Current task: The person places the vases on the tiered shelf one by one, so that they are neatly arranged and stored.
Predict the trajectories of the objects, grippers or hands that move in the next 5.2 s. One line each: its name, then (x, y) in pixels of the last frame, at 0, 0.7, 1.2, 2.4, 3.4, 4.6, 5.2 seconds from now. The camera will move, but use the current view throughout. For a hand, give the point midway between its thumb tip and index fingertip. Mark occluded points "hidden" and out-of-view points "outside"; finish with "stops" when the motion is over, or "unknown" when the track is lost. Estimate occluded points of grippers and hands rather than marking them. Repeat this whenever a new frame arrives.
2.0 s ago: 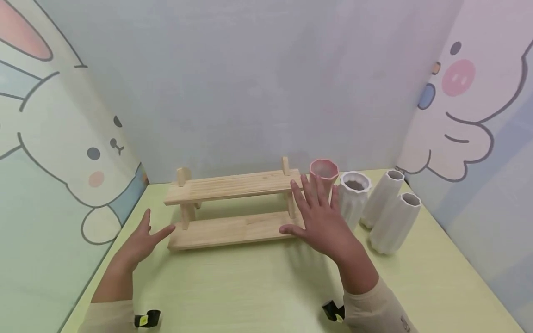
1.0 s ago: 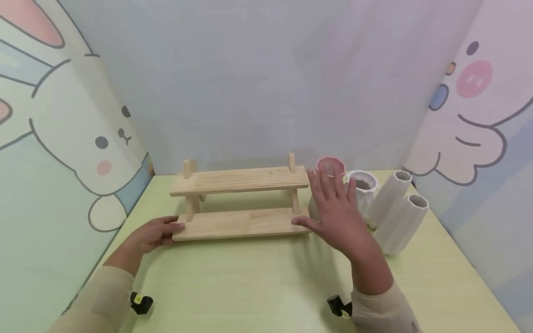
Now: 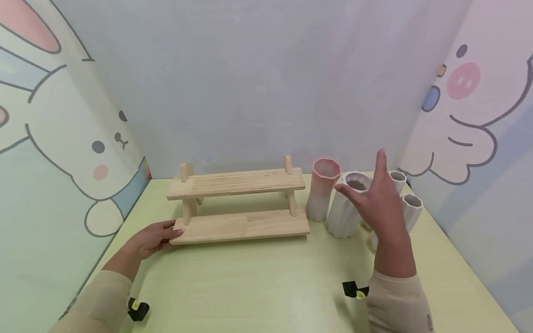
wide-mouthed white faceted vase: (346, 206) (346, 206) (343, 205) (338, 203) (334, 207) (310, 212) (298, 215)
right hand: (365, 168) (358, 172) (355, 179) (356, 171) (355, 171) (321, 181) (303, 189)

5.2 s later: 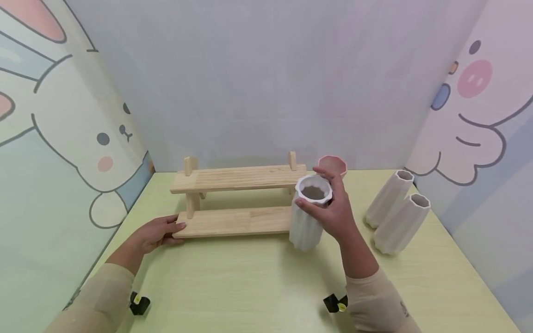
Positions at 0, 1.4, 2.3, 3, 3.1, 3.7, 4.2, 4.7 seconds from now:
wide-mouthed white faceted vase: (309, 215) (287, 227) (266, 223) (250, 212) (249, 211) (236, 206) (227, 202) (216, 200)
right hand: (308, 186) (278, 205) (251, 199) (232, 188) (230, 186) (216, 180) (207, 177) (196, 174)

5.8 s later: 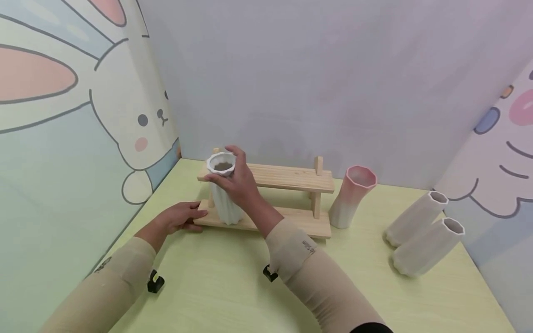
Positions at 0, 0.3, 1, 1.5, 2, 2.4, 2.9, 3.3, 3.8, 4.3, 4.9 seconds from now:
right hand: (215, 161) (212, 160) (216, 158) (240, 162) (286, 173) (305, 182) (324, 191) (351, 185) (371, 174) (368, 173) (363, 175)

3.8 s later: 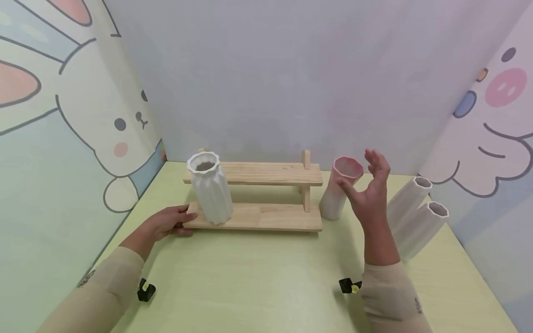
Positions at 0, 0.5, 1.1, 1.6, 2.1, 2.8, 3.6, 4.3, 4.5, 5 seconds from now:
pink and white vase: (339, 189) (339, 189) (340, 187) (345, 188) (350, 186) (355, 187) (329, 195) (304, 192) (301, 189) (294, 189)
right hand: (357, 165) (354, 164) (349, 165) (355, 164) (362, 161) (365, 161) (333, 171) (304, 168) (300, 166) (294, 165)

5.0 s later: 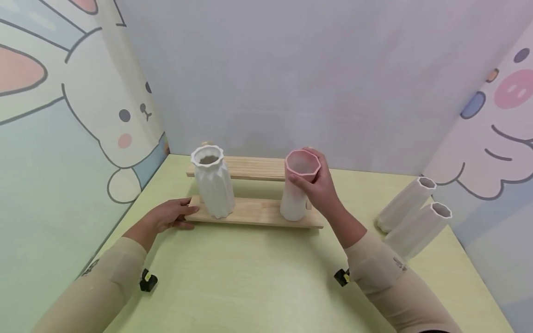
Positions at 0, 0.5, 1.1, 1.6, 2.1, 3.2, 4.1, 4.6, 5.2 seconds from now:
right hand: (298, 162) (296, 161) (296, 162) (297, 162) (309, 165) (373, 164) (458, 170) (479, 193) (448, 209)

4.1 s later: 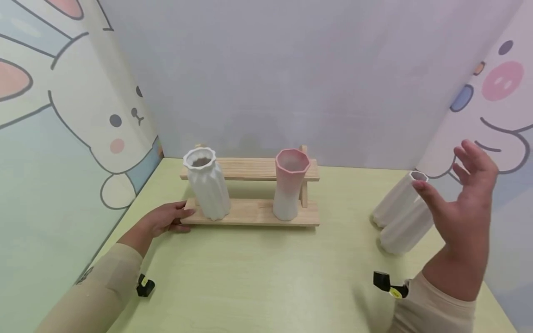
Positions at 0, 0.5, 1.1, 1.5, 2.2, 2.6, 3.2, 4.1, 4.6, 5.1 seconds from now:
narrow white tapered vase: (409, 229) (409, 229) (409, 229) (413, 226) (411, 225) (410, 225) (384, 214) (324, 221) (292, 231) (265, 219)
right hand: (446, 162) (469, 184) (440, 201) (423, 208) (419, 208) (419, 205) (391, 194) (322, 207) (283, 220) (248, 203)

